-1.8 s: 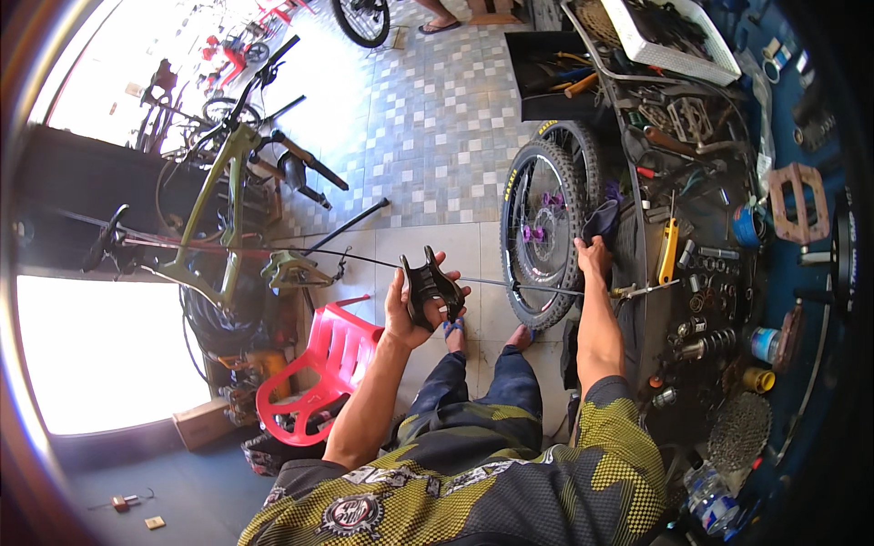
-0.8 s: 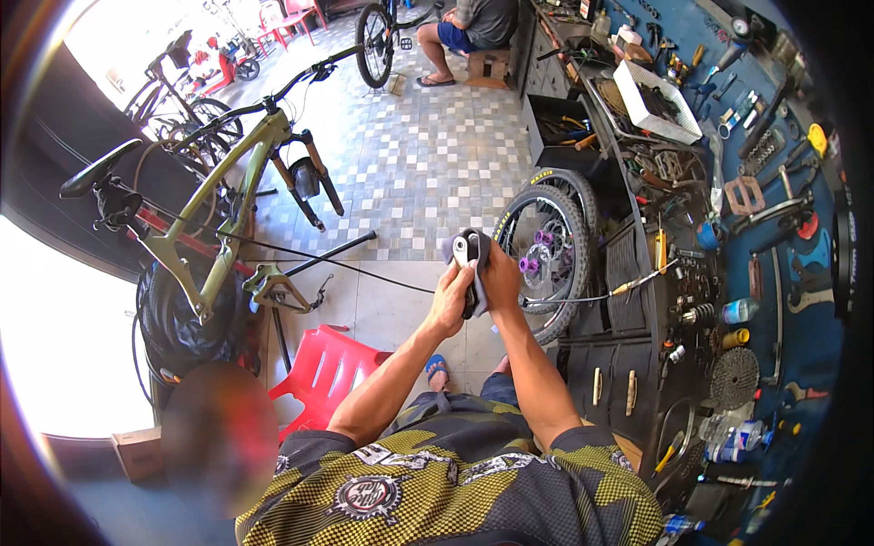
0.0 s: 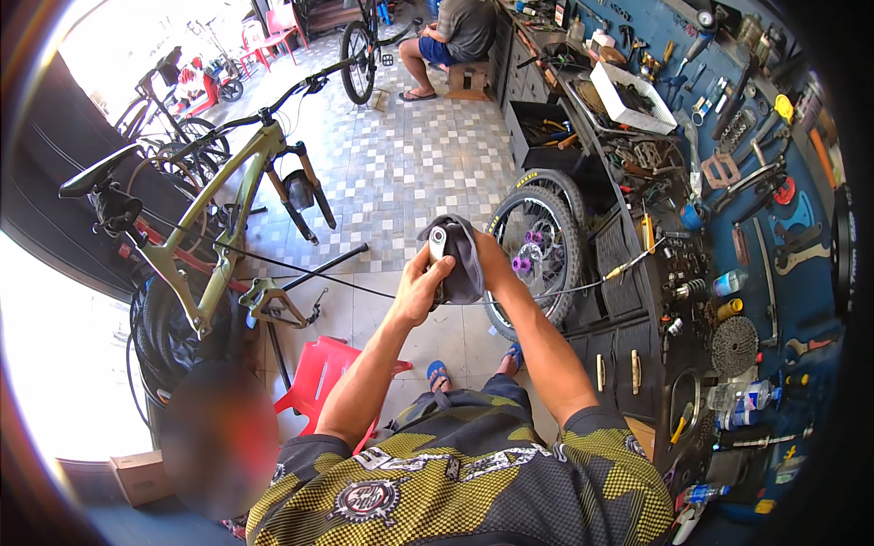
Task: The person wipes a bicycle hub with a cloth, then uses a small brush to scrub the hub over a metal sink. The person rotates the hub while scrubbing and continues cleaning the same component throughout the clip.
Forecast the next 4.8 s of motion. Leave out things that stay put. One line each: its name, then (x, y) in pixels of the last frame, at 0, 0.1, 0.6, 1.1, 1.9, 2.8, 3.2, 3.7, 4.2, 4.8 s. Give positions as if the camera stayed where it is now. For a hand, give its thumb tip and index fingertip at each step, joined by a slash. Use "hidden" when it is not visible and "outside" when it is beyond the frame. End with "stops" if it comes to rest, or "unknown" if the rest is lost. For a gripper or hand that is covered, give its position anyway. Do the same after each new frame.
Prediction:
black metal suspension link (hub-like bicycle part): (441, 257) (441, 262) (446, 256) (425, 245) (427, 240) (424, 243) (455, 226) (453, 250) (448, 242) (432, 231)
dark grey cloth: (462, 259) (471, 264) (460, 252) (496, 269) (499, 266) (453, 295) (456, 274) (501, 254) (502, 249) (451, 248)
left hand: (447, 256)/(454, 244) (441, 255)/(454, 241) (457, 258)/(447, 235) (414, 241)/(429, 223) (408, 222)/(440, 217) (417, 277)/(443, 233) (447, 263)/(450, 227) (437, 226)/(448, 248) (423, 220)/(449, 232) (379, 207)/(435, 226)
right hand: (449, 247)/(448, 229) (473, 243)/(464, 230) (439, 247)/(453, 232) (489, 251)/(480, 247) (459, 278)/(461, 252) (407, 290)/(420, 251) (429, 269)/(441, 240) (478, 228)/(480, 213) (507, 211)/(482, 218) (415, 255)/(419, 231)

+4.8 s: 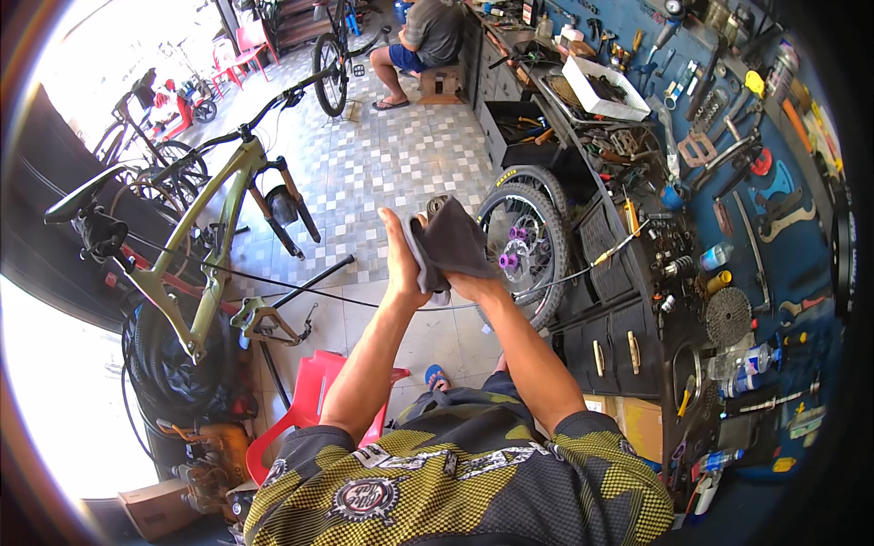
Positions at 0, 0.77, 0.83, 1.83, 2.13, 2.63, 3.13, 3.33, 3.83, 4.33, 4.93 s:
black metal suspension link (hub-like bicycle part): (432, 229) (438, 243) (441, 242) (415, 205) (412, 240) (454, 251) (539, 257) (576, 251) (663, 274) (692, 271) (672, 235)
dark grey cloth: (451, 246) (467, 189) (470, 190) (444, 234) (494, 250) (497, 251) (569, 269) (602, 273) (677, 305) (709, 344) (697, 413)
left hand: (378, 208)/(435, 224) (397, 204)/(444, 214) (413, 205)/(443, 219) (431, 220)/(442, 209) (385, 223)/(423, 208) (461, 241)/(475, 219) (552, 235)/(568, 241) (594, 235)/(603, 245) (673, 267)/(673, 277) (705, 277)/(699, 278) (674, 249)/(683, 218)
right hand: (416, 255)/(417, 231) (458, 183)/(464, 176) (462, 180)/(464, 180) (436, 230)/(449, 211) (507, 234)/(494, 230) (469, 250)/(470, 229) (542, 282)/(553, 255) (580, 290)/(595, 263) (652, 323)/(672, 295) (694, 346)/(710, 325) (687, 409)/(706, 395)

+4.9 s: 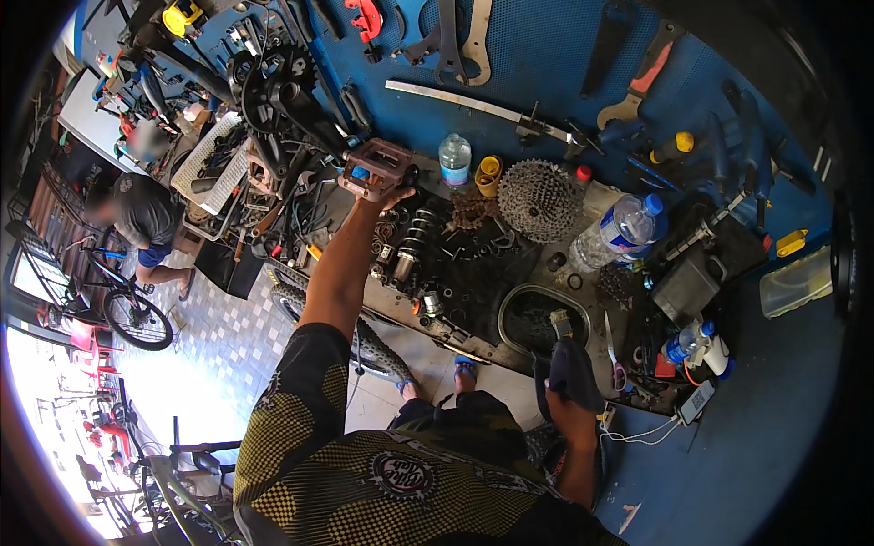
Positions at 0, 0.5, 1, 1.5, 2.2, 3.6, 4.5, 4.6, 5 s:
black metal suspension link (hub-like bicycle part): (400, 184) (393, 223) stops
dark grey cloth: (571, 377) (531, 353) (366, 360) (344, 404) (397, 404) (340, 453) (354, 446) (362, 444) (441, 401)
left hand: (414, 194)/(393, 154) (364, 222)/(380, 225) (376, 368)/(355, 334) (312, 419)/(335, 410) (339, 406)/(350, 387) (332, 437)/(333, 432) (352, 455)/(349, 450) (351, 450)/(355, 446) (402, 420)/(423, 413)
right hand: (553, 383)/(565, 349) (498, 386)/(503, 341) (315, 389)/(332, 377) (355, 394)/(359, 399) (436, 366)/(385, 387) (334, 448)/(349, 440) (377, 405)/(407, 411) (404, 387)/(434, 396) (529, 298)/(547, 309)

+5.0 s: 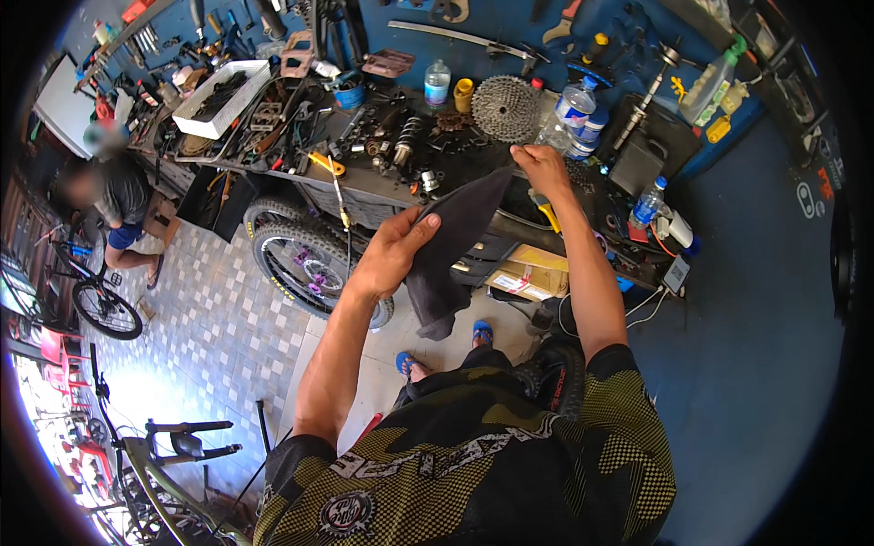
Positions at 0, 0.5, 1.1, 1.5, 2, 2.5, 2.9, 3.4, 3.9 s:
dark grey cloth: (451, 248) (467, 237) (373, 298) (423, 287) (396, 249) (370, 235) (350, 217) (290, 186) (265, 132)
left hand: (434, 217)/(447, 225) (499, 191)/(498, 200) (344, 271)/(368, 244) (426, 289)/(418, 278) (403, 248)/(419, 239) (337, 226)/(369, 215) (323, 207)/(346, 201) (266, 146)/(272, 158) (324, 115)/(312, 122)
right hand: (511, 149)/(525, 166) (517, 163)/(530, 178) (465, 258)/(459, 252) (426, 277)/(411, 249) (404, 248)/(411, 251) (364, 188)/(359, 203) (345, 221)/(339, 203) (428, 278)/(427, 261) (476, 269)/(481, 254)

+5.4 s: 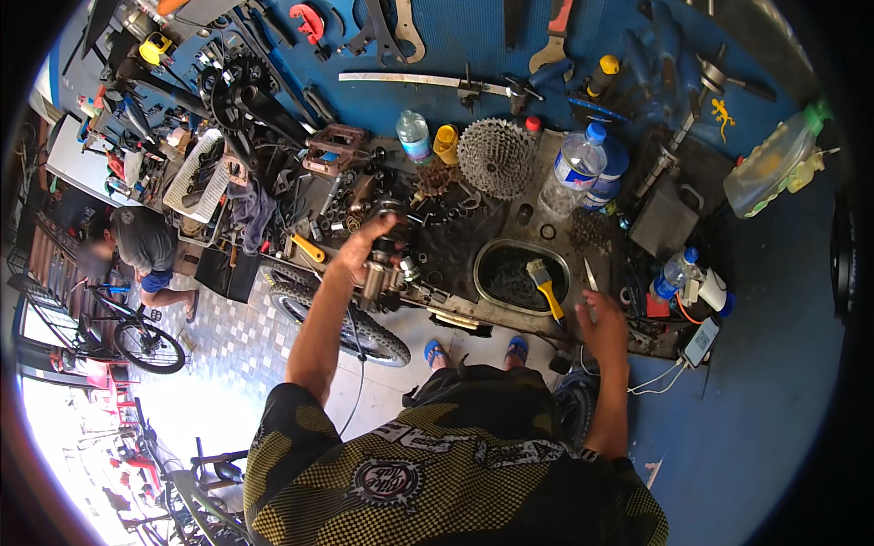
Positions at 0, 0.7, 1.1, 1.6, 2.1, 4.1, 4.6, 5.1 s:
coil spring shock absorber: (385, 246) (441, 304) (444, 316) (418, 306) (414, 311) (409, 293) (406, 281) (402, 281)
purple-handled scissors: (593, 284) hidden hidden (557, 252) (460, 261) (486, 254) (475, 264) (473, 252)
left hand: (391, 216)/(403, 221) (453, 292)/(469, 278) (459, 286)/(466, 280) (414, 271)/(436, 271) (414, 280)/(429, 272) (435, 306)/(417, 274) (416, 289)/(420, 256) (426, 289)/(421, 250)
right hand: (580, 310)/(588, 294) (599, 309)/(600, 299) (595, 311)/(596, 304) (565, 275)/(566, 261) (471, 274)/(469, 255) (501, 261)/(496, 247) (491, 275)/(486, 261) (483, 265)/(478, 248)

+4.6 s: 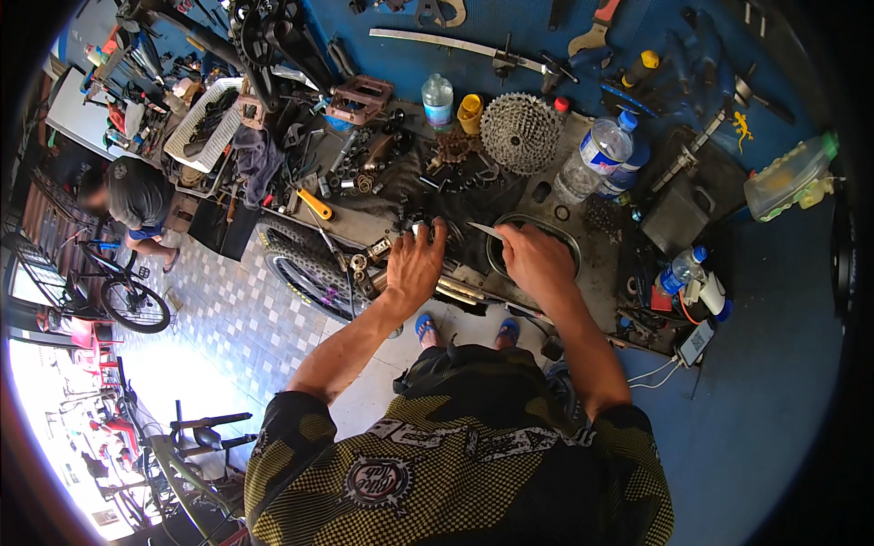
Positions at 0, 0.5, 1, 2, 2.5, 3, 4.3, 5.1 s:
coil spring shock absorber: (417, 246) (413, 244) (415, 243) (428, 265) (423, 270) (436, 277) (463, 271) (457, 258)
purple-handled scissors: (494, 233) (492, 221) (506, 216) (479, 213) (473, 215) (490, 225) hidden hidden
small yellow-handled brush: (561, 269) (561, 269) hidden hidden hidden hidden (553, 264) (540, 249)
left hand: (426, 255)/(435, 220) (436, 255)/(436, 215) (436, 255)/(430, 217) (429, 237)/(451, 218) (430, 242)/(447, 224) (450, 242)/(460, 233) (463, 224)/(490, 231) (490, 261)/(485, 215)
right hand: (507, 247)/(503, 232) (500, 236)/(496, 218) (513, 213)/(511, 205) (489, 224)/(480, 209) (486, 226)/(479, 213) (499, 238)/(495, 221) (561, 266)/(560, 253) (539, 249)/(538, 237)

